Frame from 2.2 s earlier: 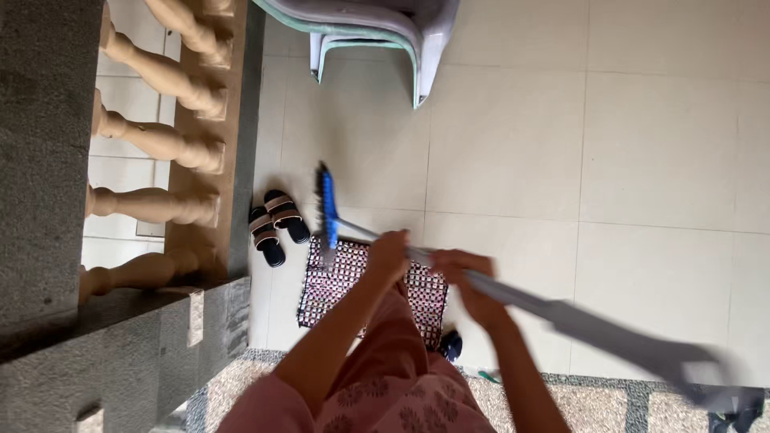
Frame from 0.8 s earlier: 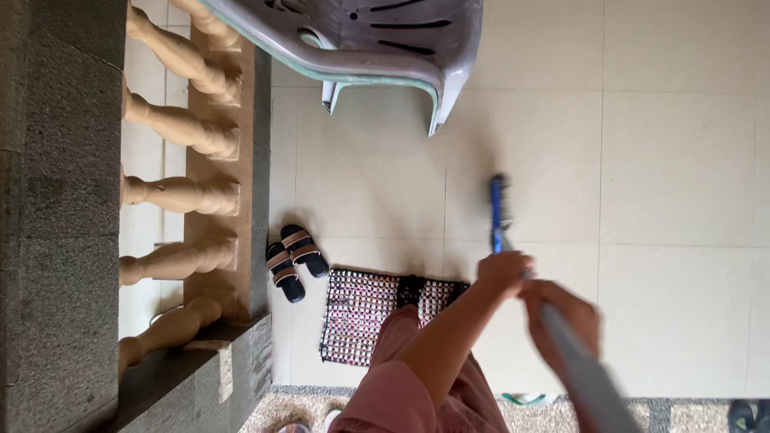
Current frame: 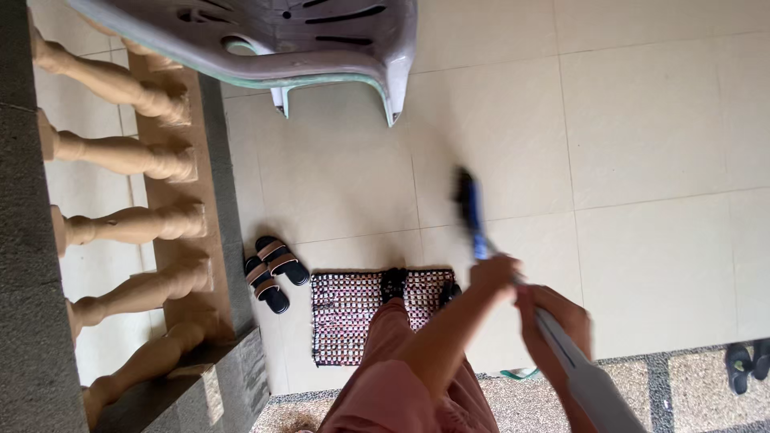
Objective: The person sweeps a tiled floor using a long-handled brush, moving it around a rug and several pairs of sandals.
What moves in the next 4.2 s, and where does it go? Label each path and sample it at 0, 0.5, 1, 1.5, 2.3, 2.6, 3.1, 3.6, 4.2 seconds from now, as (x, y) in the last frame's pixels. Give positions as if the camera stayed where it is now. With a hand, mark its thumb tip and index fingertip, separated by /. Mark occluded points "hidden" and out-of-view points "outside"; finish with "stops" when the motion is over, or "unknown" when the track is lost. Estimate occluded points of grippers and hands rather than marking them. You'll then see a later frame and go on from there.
blue broom with long grey handle: (510, 274) (455, 238) (642, 335) (474, 332) (465, 362) (609, 374) (499, 388) (686, 394) (616, 366)
left hand: (507, 283)/(517, 268) (440, 224)/(441, 221) (621, 332)/(625, 329) (453, 318)/(450, 314) (456, 345)/(450, 348) (598, 360)/(584, 361) (493, 362)/(487, 364) (671, 389)/(667, 387) (591, 351)/(580, 346)
right hand: (522, 288)/(515, 293) (488, 260)/(482, 259) (703, 375)/(684, 376) (528, 370)/(517, 366) (511, 388)/(502, 392) (658, 418)/(644, 408) (551, 412)/(542, 417) outside (682, 403)/(668, 399)

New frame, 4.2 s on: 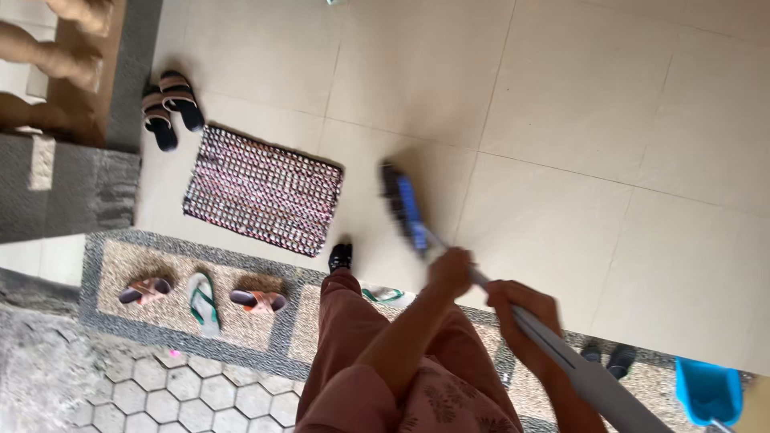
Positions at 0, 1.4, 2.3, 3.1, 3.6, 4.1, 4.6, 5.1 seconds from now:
blue broom with long grey handle: (474, 274) (412, 274) (480, 274) (454, 274) (662, 337) (631, 320) (505, 287) (642, 313)
left hand: (475, 272)/(468, 266) (404, 263)/(400, 261) (463, 267)/(459, 260) (448, 268)/(435, 264) (649, 331)/(630, 330) (608, 324)/(612, 310) (502, 271)/(492, 272) (617, 309)/(601, 299)
right hand: (492, 293)/(484, 290) (462, 294)/(453, 292) (528, 306)/(525, 295) (506, 296)/(494, 301) (726, 382)/(710, 375) (670, 353)/(658, 347) (575, 313)/(562, 314) (677, 373)/(664, 364)

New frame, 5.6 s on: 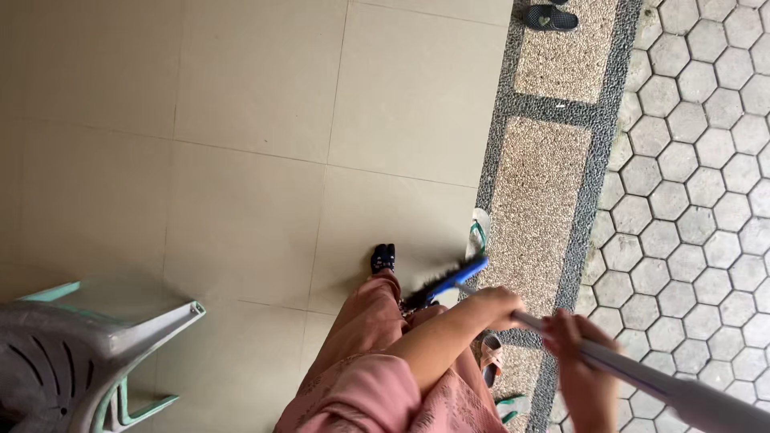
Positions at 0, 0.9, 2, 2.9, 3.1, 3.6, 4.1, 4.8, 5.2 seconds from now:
blue broom with long grey handle: (520, 316) (469, 252) (441, 128) (489, 126) (529, 150) (436, 95) (413, 97) (411, 68) (486, 64)
left hand: (522, 328)/(515, 326) (464, 257)/(465, 255) (431, 135)/(432, 126) (482, 129)/(478, 133) (513, 167)/(509, 169) (432, 111)/(435, 96) (417, 116)/(426, 94) (416, 88)/(417, 80) (479, 93)/(480, 92)
right hand: (560, 314)/(545, 316) (478, 257)/(469, 256) (475, 154)/(465, 148) (543, 129)/(534, 133) (562, 130)/(549, 137) (472, 108)/(462, 113) (416, 97)/(414, 111) (411, 42)/(407, 57) (508, 24)/(500, 36)

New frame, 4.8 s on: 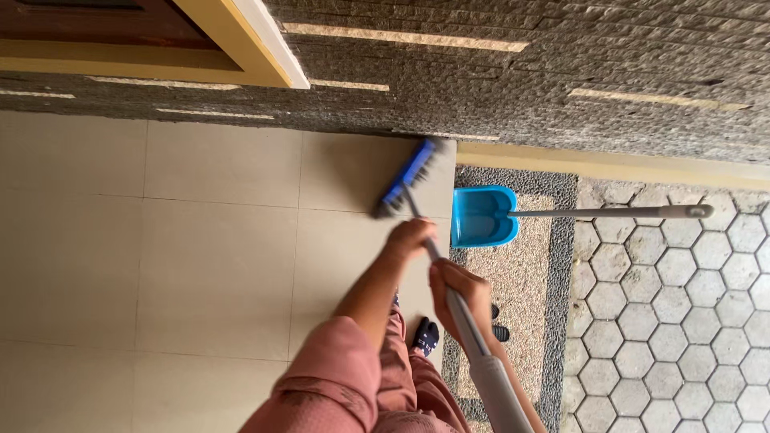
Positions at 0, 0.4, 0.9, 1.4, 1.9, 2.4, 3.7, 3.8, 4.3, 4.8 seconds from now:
blue broom with long grey handle: (431, 245) (500, 263) (455, 260) (396, 281) (412, 379) (351, 379) outside outside outside outside
left hand: (431, 241)/(432, 234) (490, 265)/(491, 263) (458, 263)/(463, 262) (408, 260)/(406, 274) (432, 356)/(423, 361) (374, 348)/(371, 347) outside outside (356, 389)/(355, 387) outside
right hand: (440, 264)/(435, 272) (525, 275)/(517, 277) (467, 255)/(471, 272) (412, 265)/(417, 271) (393, 406)/(405, 404) (308, 395)/(335, 392) outside outside outside outside

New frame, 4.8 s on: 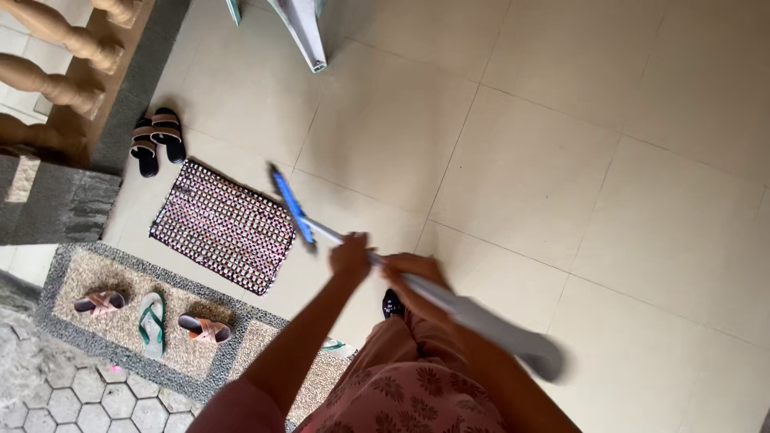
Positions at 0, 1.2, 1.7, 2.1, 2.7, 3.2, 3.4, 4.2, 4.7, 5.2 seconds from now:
blue broom with long grey handle: (374, 257) (299, 202) (407, 144) (257, 129) (308, 52) (182, 61) (243, 69) (292, 129) (478, 142) (389, 114)
left hand: (376, 249)/(364, 247) (305, 215)/(299, 201) (426, 168)/(422, 165) (267, 153)/(266, 143) (332, 83)/(330, 86) (208, 82)/(198, 75) (270, 95)/(263, 81) (302, 148)/(300, 144) (476, 177)/(486, 173) (393, 129)/(388, 119)
right hand: (394, 285)/(383, 296) (287, 199)/(290, 207) (393, 124)/(394, 134) (236, 110)/(240, 117) (279, 11)/(280, 22) (150, 40)/(156, 43) (210, 46)/(203, 43) (278, 120)/(277, 126) (453, 115)/(454, 118) (387, 97)/(384, 102)

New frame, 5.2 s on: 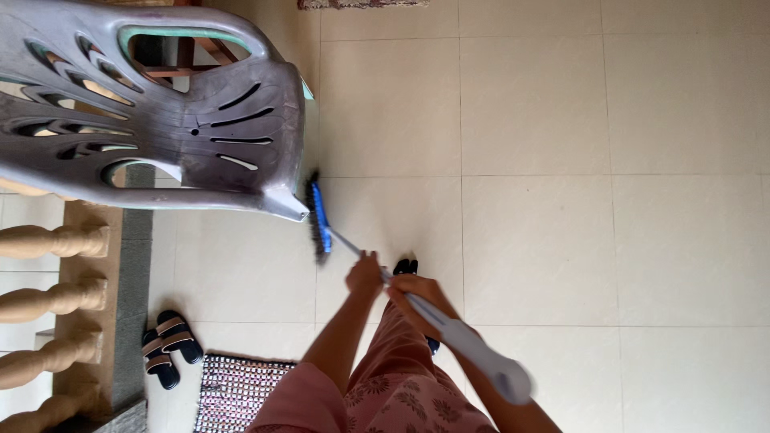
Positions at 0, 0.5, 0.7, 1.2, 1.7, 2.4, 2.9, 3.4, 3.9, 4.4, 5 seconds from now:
blue broom with long grey handle: (384, 274) (542, 240) (420, 196) (500, 210) (408, 190) (548, 170) (401, 161) (628, 209) (414, 225) (645, 262) (423, 277)
left hand: (385, 268)/(376, 258) (530, 252)/(538, 245) (427, 199)/(415, 189) (502, 222)/(498, 222) (406, 200)/(402, 182) (545, 196)/(548, 188) (390, 171)/(386, 165) (621, 232)/(623, 223) (400, 230)/(393, 217) (632, 281)/(637, 269) (410, 277)/(407, 268)
right hand: (388, 290)/(385, 292) (556, 248)/(548, 255) (431, 198)/(424, 199) (498, 204)/(499, 211) (411, 189)/(410, 205) (553, 158)/(550, 160) (412, 150)/(413, 163) (646, 205)/(641, 214) (433, 236)/(434, 242) (656, 270)/(655, 268) (446, 292)/(440, 292)

